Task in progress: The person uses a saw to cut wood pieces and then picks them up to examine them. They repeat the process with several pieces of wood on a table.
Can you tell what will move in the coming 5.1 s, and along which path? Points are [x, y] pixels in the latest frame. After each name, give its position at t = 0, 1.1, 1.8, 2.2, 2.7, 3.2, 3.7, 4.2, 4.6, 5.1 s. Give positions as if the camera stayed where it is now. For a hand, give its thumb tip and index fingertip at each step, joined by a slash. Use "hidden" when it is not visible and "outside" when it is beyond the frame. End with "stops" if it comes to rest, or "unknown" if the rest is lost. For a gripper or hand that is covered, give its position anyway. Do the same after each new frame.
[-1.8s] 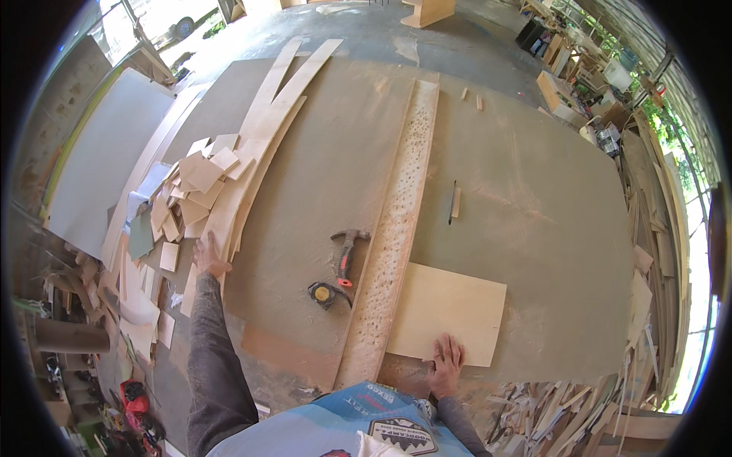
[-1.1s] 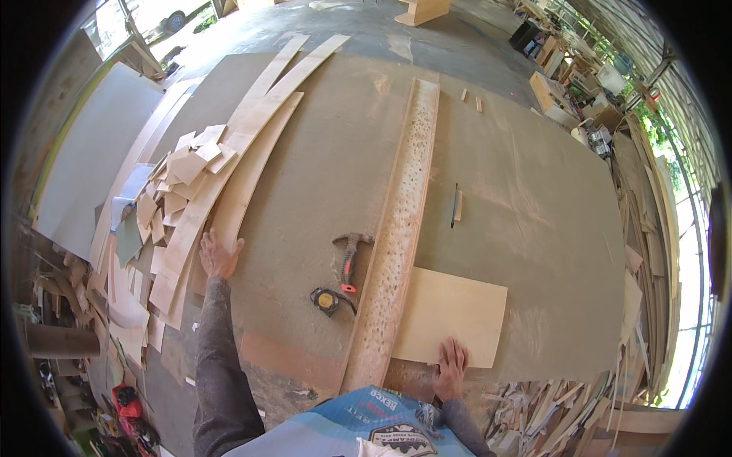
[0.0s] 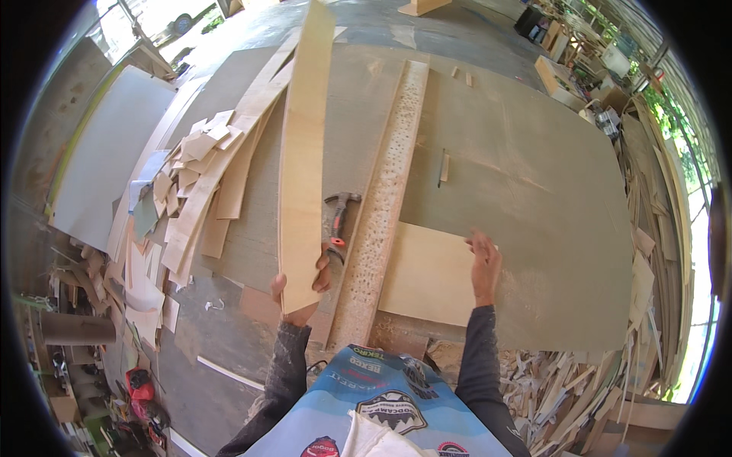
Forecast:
rectangular plywood push board: [428, 274] [428, 274] [428, 274] [428, 274] [428, 274] [428, 274] [428, 274] [443, 279] stops
plywood strip with split layers: [303, 160] [536, 277] [553, 317] [574, 335] [569, 333] [532, 266] [502, 236] [491, 236] [487, 239] [487, 242]
left hand: [275, 274]/[326, 245] [427, 266]/[435, 264] [451, 302]/[452, 307] [440, 364]/[435, 362] [473, 290]/[478, 287] [438, 312]/[427, 323] [427, 281]/[426, 246] [426, 278]/[410, 223] [416, 269]/[405, 229] [408, 270]/[402, 233]
right hand: [476, 237]/[472, 232] [556, 291]/[559, 286] [569, 336]/[572, 329] [585, 356]/[590, 350] [577, 353]/[582, 345] [539, 276]/[544, 273] [494, 233]/[496, 236] [486, 243]/[485, 256] [551, 258]/[564, 262] [559, 270]/[575, 268]

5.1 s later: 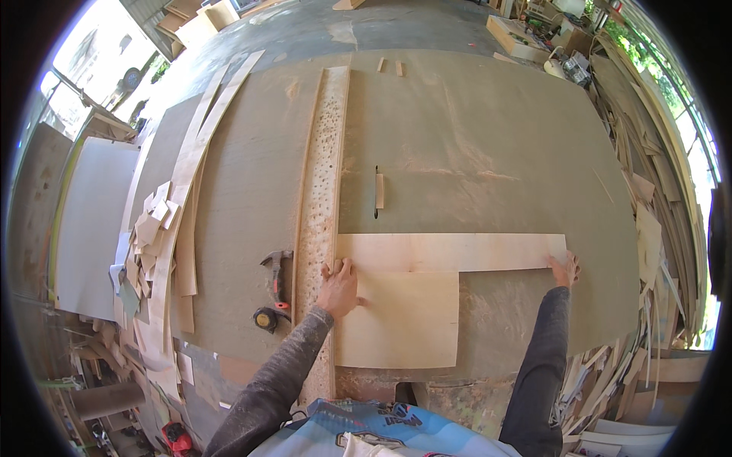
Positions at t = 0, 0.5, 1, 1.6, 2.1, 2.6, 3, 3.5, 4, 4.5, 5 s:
rectangular plywood push board: [398, 319] [400, 319] [397, 321] [396, 321] [399, 319] [398, 314] [399, 293] [398, 274] [396, 257] [398, 264] [396, 319]
plywood strip with split layers: [455, 251] [460, 250] [464, 253] [458, 250] [460, 252] [459, 247] [456, 227] [460, 207] [458, 192] [471, 191] [471, 191]
small square plywood piece: hidden hidden hidden hidden hidden hidden hidden hidden hidden [360, 202] [357, 252]
left hand: [365, 308]/[351, 270] [349, 292]/[353, 232] [340, 286]/[349, 229] [339, 279]/[357, 225] [348, 281]/[356, 227] [349, 281]/[355, 227] [345, 262]/[354, 211] [346, 243]/[355, 193] [344, 227]/[354, 177] [345, 231]/[354, 183] [349, 254]/[350, 232]
right hand: [548, 259]/[567, 251] [539, 263]/[563, 253] [439, 326]/[459, 310] [377, 364]/[385, 339] [383, 365]/[392, 341] [380, 363]/[390, 341] [378, 346]/[389, 323] [379, 328]/[387, 304] [378, 310]/[386, 285] [377, 314]/[387, 290] [382, 369]/[388, 347]

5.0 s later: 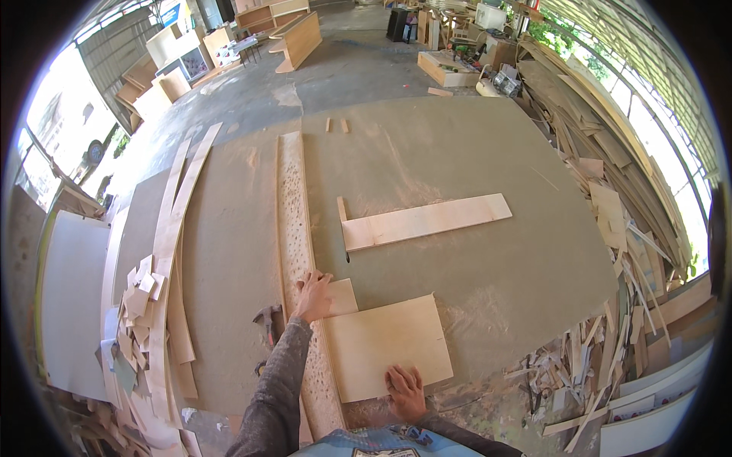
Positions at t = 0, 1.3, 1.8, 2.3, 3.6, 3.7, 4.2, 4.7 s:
plywood strip with split layers: [428, 221] [428, 221] [428, 221] [428, 222] [446, 381] [448, 382] [462, 390] [494, 376]
small square plywood piece: [339, 298] [330, 357] [352, 354] [369, 360] [373, 366] stops
left hand: [331, 301]/[329, 281] [333, 353]/[332, 346] [348, 360]/[346, 349] [361, 371]/[352, 369] [405, 344]/[403, 315] [405, 346]/[405, 318] [424, 355]/[427, 328] [460, 334]/[458, 305]
right hand: [387, 398]/[387, 376] [336, 358]/[345, 350] [359, 348]/[364, 334] [414, 244]/[407, 211] [448, 396]/[446, 360] [450, 399]/[447, 363] [463, 405]/[456, 373] [506, 378]/[493, 364]

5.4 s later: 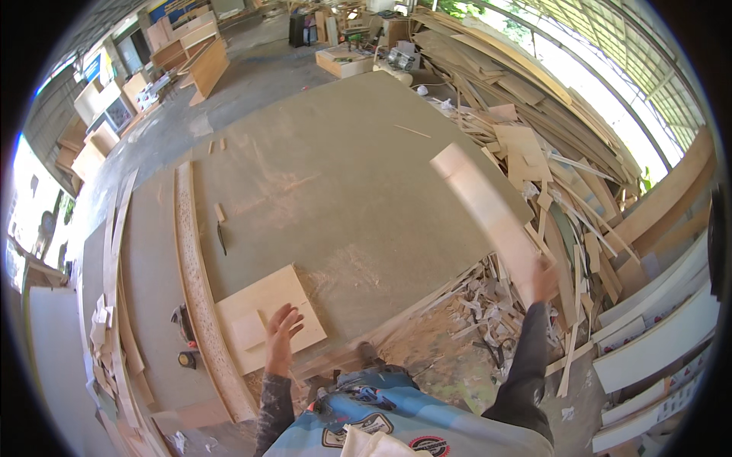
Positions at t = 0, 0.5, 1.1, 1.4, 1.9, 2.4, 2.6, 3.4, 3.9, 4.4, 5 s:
small square plywood piece: [249, 330] [249, 330] [249, 330] [252, 326] [250, 325] [220, 324] [204, 329] [225, 325] [256, 322] [242, 308] [133, 347]
pale plywood strip: [140, 326] [140, 326] [140, 326] [142, 324] [131, 325] [129, 326] [142, 325] [178, 320] [150, 320] [151, 325] [132, 321]
left hand: [309, 307]/[307, 298] [273, 352]/[275, 348] [173, 373]/[168, 378] [163, 352]/[149, 358] [145, 348]/[148, 360] [144, 371]/[157, 361] [166, 370]/[177, 362] [199, 364]/[206, 366] [171, 353]/[184, 360] [194, 384]/[208, 390] [189, 387]/[204, 382]
right hand: [559, 262]/[570, 264] [450, 230]/[460, 218] [306, 334]/[300, 303] [292, 341]/[280, 305] [281, 338]/[278, 305] [236, 341]/[245, 310] [213, 350]/[219, 318] [216, 342]/[223, 327] [249, 326]/[251, 324] [225, 318]/[230, 316] [146, 336]/[149, 334]

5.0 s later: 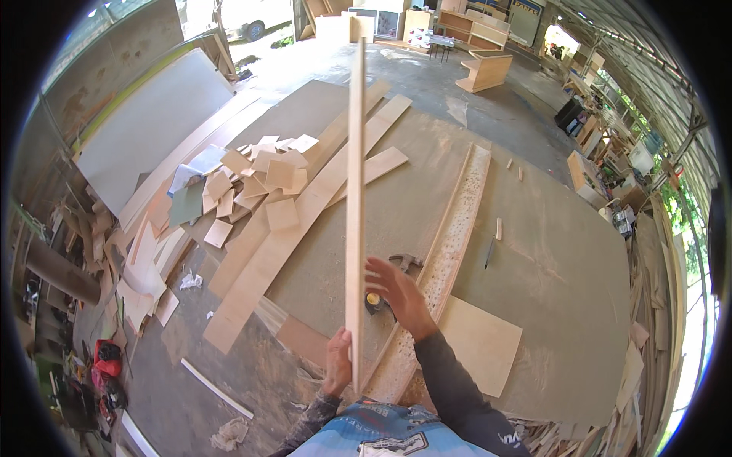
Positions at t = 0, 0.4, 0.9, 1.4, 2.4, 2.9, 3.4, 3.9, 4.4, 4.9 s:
rectangular plywood push board: [475, 345] [475, 345] [475, 345] [475, 345] [476, 348] [468, 351] [463, 352] [464, 352] [459, 352] [464, 341]
pale plywood strip: [356, 217] [495, 241] [511, 274] [504, 328] [506, 320] [503, 323] [512, 319] [519, 321] [523, 319] [526, 309]
left hand: [347, 333]/[361, 338] [451, 362]/[446, 345] [406, 351]/[401, 342] [430, 294]/[423, 282] [460, 365]/[465, 333] [453, 364]/[459, 336] [438, 325]/[451, 286] [435, 316]/[456, 274] [434, 314]/[453, 272] [435, 300]/[457, 265]
right hand: [400, 270]/[375, 255] [475, 327]/[472, 299] [547, 353]/[559, 320] [551, 369]/[554, 339] [552, 347]/[549, 316] [551, 345]/[545, 319] [548, 343]/[543, 319] [523, 351]/[534, 328] [438, 390]/[455, 373] [441, 379]/[456, 363]

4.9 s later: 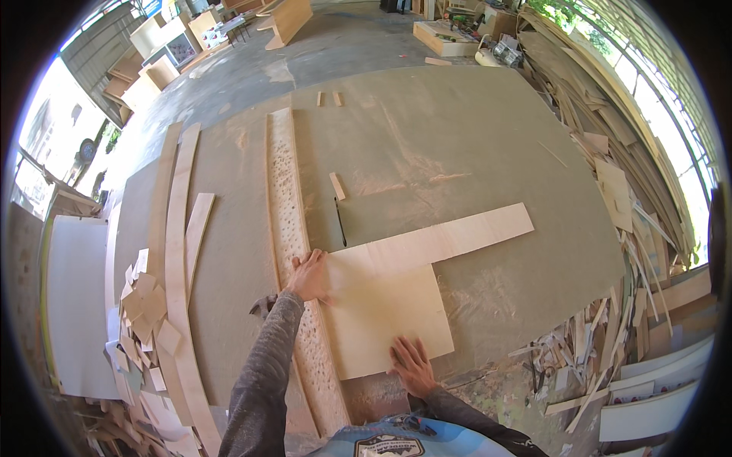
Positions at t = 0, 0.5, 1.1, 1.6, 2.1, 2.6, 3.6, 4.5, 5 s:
rectangular plywood push board: [387, 321] [383, 301] [378, 276] [382, 303] [387, 327] [388, 327] [388, 327] [382, 328] [388, 325]
pale plywood strip: [430, 244] [427, 227] [422, 203] [427, 197] [427, 197] [427, 197] [420, 250] [406, 254] [415, 252]
small square plywood piece: hidden hidden [329, 222] [330, 251] [305, 281] [183, 301] stops
left hand: [328, 307]/[324, 256] [323, 289]/[320, 238] [319, 262]/[318, 212] [322, 287]/[320, 237] [293, 292]/[292, 285] [211, 348]/[210, 345] [277, 333]/[274, 326] [344, 323]/[330, 294] [338, 318]/[325, 270]

